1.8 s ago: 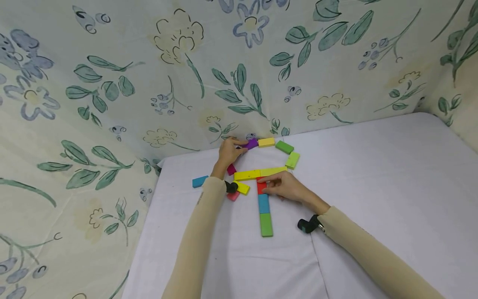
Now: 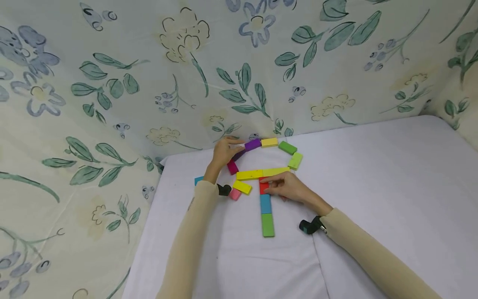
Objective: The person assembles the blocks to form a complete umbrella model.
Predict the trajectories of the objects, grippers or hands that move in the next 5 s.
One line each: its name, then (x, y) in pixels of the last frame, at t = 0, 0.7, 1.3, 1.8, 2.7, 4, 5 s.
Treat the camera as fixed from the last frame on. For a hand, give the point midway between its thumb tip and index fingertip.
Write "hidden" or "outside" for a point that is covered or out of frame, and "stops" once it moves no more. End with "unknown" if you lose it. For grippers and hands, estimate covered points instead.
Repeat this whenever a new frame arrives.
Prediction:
yellow rectangular block: (242, 187) (242, 187) (243, 189) (243, 189) (241, 210) (258, 242) (259, 242)
left hand: (247, 145) (236, 186) (248, 188) (248, 189) (245, 210) (263, 245) (262, 241)

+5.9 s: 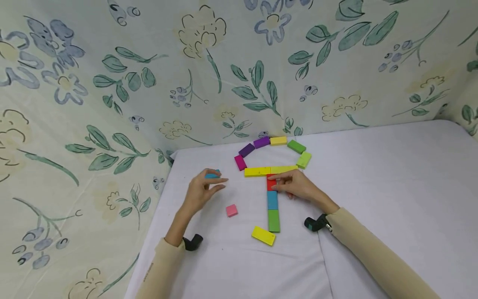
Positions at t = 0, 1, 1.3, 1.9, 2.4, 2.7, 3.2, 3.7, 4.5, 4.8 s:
blue rectangular block: (212, 174) (212, 174) (212, 174) (215, 177) (234, 204) (239, 219) (241, 224) stops
left hand: (230, 186) (215, 175) (215, 175) (218, 177) (236, 204) (240, 219) (243, 226) stops

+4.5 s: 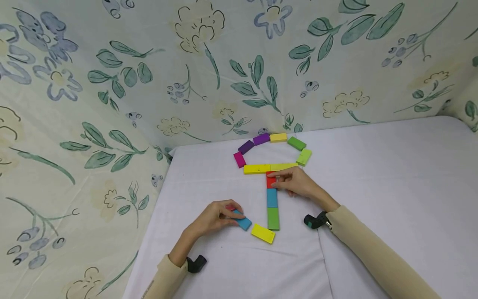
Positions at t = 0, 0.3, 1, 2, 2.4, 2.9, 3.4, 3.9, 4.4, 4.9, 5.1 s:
blue rectangular block: (242, 220) (242, 221) (241, 221) (241, 221) (241, 221) (241, 221) (241, 221) (243, 224) (242, 226) (246, 231) (246, 231)
left hand: (245, 223) (245, 223) (230, 207) (234, 209) (231, 210) (232, 211) (238, 214) (244, 225) (253, 229) (262, 236) (263, 237)

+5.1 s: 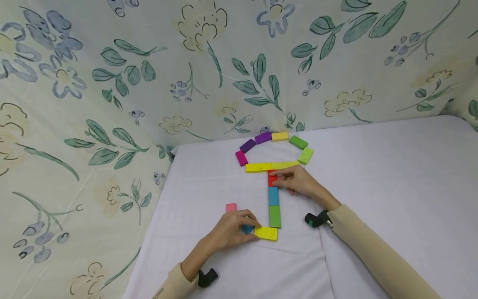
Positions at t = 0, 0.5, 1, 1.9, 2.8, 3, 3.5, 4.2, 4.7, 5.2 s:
left hand: (264, 235) (267, 237) (266, 236) (267, 233) (246, 226) (246, 225) (245, 221) (231, 210) stops

